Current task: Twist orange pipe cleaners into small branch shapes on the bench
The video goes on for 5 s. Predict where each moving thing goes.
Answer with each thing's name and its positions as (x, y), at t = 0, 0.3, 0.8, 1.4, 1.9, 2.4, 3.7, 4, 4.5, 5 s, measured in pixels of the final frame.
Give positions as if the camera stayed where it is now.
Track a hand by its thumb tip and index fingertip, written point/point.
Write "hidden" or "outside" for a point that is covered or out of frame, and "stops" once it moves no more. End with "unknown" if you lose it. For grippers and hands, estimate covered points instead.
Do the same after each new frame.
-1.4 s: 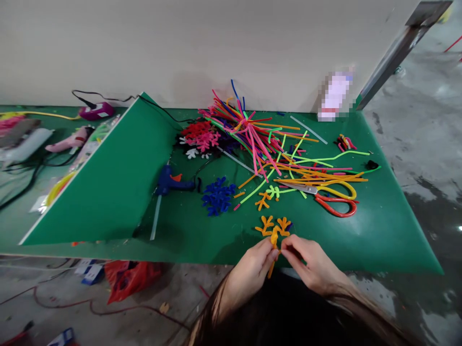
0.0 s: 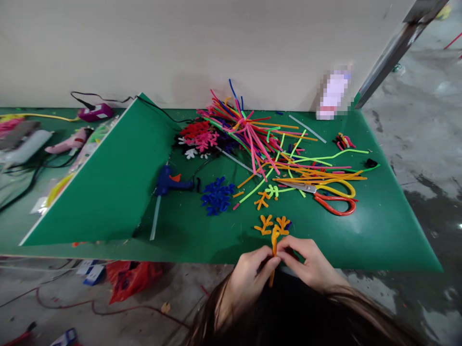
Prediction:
orange pipe cleaner branch: (274, 242) (278, 235) (263, 245) (262, 247) (264, 239) (273, 247) (280, 264) (276, 256) (278, 256) (264, 232)
left hand: (279, 256)/(274, 269) (273, 249)/(278, 243) (260, 246)/(261, 243) (258, 244)/(261, 251) (264, 249)/(267, 251) (277, 259)/(269, 269) (282, 270)/(274, 272) (279, 262)/(274, 273) (278, 265)/(271, 283) (264, 240)/(261, 243)
right hand: (278, 254)/(278, 262) (276, 245)/(276, 252) (270, 254)/(261, 258) (270, 249)/(271, 255) (270, 251)/(271, 258) (286, 270)/(278, 271) (289, 273)/(282, 280) (288, 271)/(280, 274) (294, 289)/(277, 278) (262, 261)/(262, 262)

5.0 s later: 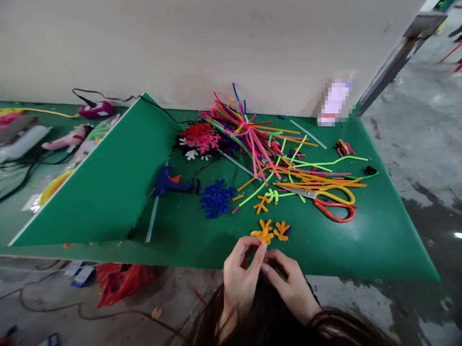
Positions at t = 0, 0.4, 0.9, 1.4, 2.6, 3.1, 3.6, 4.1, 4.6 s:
orange pipe cleaner branch: (263, 237) (269, 243) (263, 239) (268, 243) (276, 248) (276, 255) (282, 258) (280, 255) (275, 254)
left hand: (263, 246)/(260, 249) (265, 248)/(266, 250) (261, 247)/(262, 254) (268, 249)/(268, 259) (278, 255)/(277, 271) (273, 257)/(273, 273) (267, 261)/(271, 276) (268, 259)/(266, 277) (265, 263)/(265, 280)
right hand: (261, 267)/(260, 269) (266, 268)/(266, 273) (265, 261)/(264, 264) (282, 258)/(279, 258) (283, 265)/(276, 261) (281, 255)/(282, 279) (275, 262)/(276, 271) (274, 263)/(273, 270) (279, 278)/(270, 279)

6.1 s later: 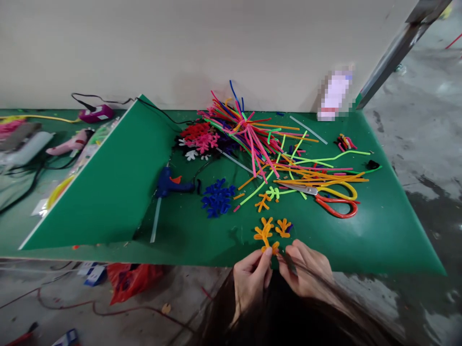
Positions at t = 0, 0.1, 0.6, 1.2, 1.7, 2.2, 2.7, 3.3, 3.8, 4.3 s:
orange pipe cleaner branch: (266, 241) (267, 240) (276, 238) (289, 250) (308, 222) stops
orange pipe cleaner: hidden hidden hidden hidden hidden hidden (380, 147) (278, 228) (262, 251) (250, 248)
left hand: (270, 247)/(269, 273) (270, 247)/(273, 269) (277, 246)/(275, 269) (289, 262)/(284, 282) (282, 249)/(288, 255) (270, 244)/(276, 249) (269, 239)/(274, 243) (252, 218)/(261, 199) (238, 232)/(255, 242) (218, 232)/(232, 252)
right hand: (282, 258)/(283, 266) (282, 260)/(281, 268) (283, 261)/(284, 270) (292, 243)/(289, 246) (311, 220)/(307, 212) (321, 183)/(318, 184) (373, 155)/(366, 153) (294, 232)/(286, 230) (285, 251)/(275, 247) (276, 251)/(280, 265)

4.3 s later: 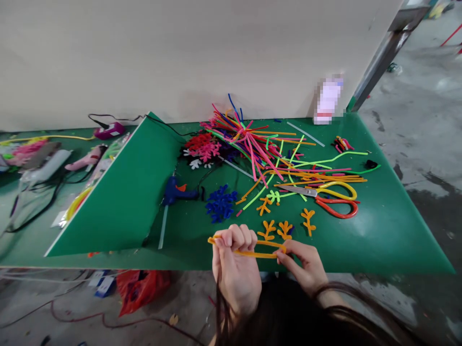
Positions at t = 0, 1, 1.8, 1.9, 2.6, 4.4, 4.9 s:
orange pipe cleaner: (251, 249) (248, 253) (247, 252) (249, 246) (237, 265) (281, 257) (279, 260)
left hand: (221, 234)/(234, 251) (226, 231)/(237, 245) (224, 236)/(229, 248) (217, 241)/(221, 232) (275, 260)/(286, 247) (278, 239)/(289, 242) (276, 242)/(289, 246)
right hand: (277, 252)/(282, 266) (272, 268)/(259, 266) (278, 260)/(280, 264) (281, 253)/(283, 259) (284, 257)/(286, 259) unknown

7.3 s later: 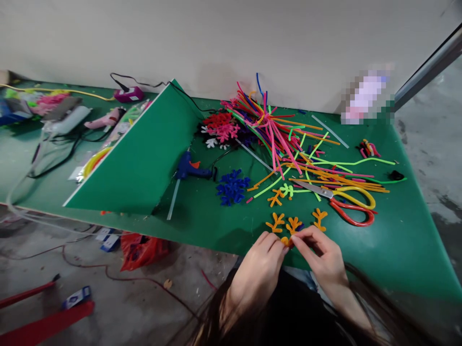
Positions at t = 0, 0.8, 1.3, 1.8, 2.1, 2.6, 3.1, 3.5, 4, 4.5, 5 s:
orange pipe cleaner: (287, 241) (294, 280) (280, 231) (284, 242) (281, 238) (283, 256) (286, 245) (289, 244) (284, 249) (296, 263) (294, 252)
left hand: (286, 247)/(287, 255) (291, 274)/(286, 296) (284, 232)/(289, 234) (283, 232)/(281, 239) (277, 232)/(278, 240) (279, 253)/(278, 264) (282, 248)/(286, 250) (286, 246)/(291, 248) (281, 245)/(277, 259) (291, 255)/(291, 268) (294, 260)/(292, 268)
right hand: (294, 238)/(294, 242) (307, 273)/(297, 277) (287, 246)/(281, 244) (284, 257)/(280, 276) (279, 262)/(270, 258) (302, 248)/(292, 246) (295, 243)/(298, 253) (296, 242)/(295, 253) (297, 252)/(287, 244) (304, 266)/(304, 271) (296, 255)/(304, 264)

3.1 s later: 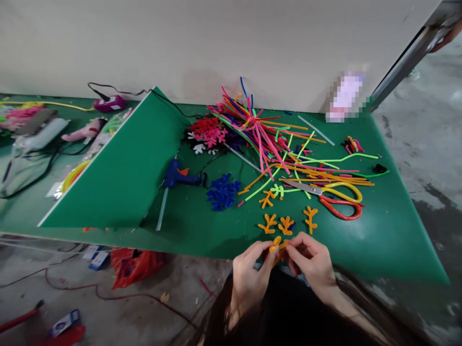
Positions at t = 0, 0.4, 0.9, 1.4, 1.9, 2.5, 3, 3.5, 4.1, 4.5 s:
orange pipe cleaner: (277, 245) (280, 244) (275, 249) (288, 262) (285, 251) (286, 249) (288, 253) (292, 258) (289, 253) (289, 259)
left hand: (273, 249)/(277, 250) (277, 246)/(282, 248) (272, 245)/(269, 259) (283, 255)/(283, 267) (285, 259)/(284, 267) (283, 253)/(282, 270) (291, 253)/(286, 277) (292, 262)/(288, 284) (286, 253)/(283, 270) (294, 259)/(291, 273)
right hand: (285, 242)/(290, 251) (286, 241)/(286, 253) (287, 251)/(277, 244) (294, 264)/(295, 269) (286, 254)/(295, 262) (293, 254)/(287, 259) (293, 261)/(290, 254) (302, 266)/(293, 264) (296, 261)/(292, 258) (290, 254)/(291, 258)

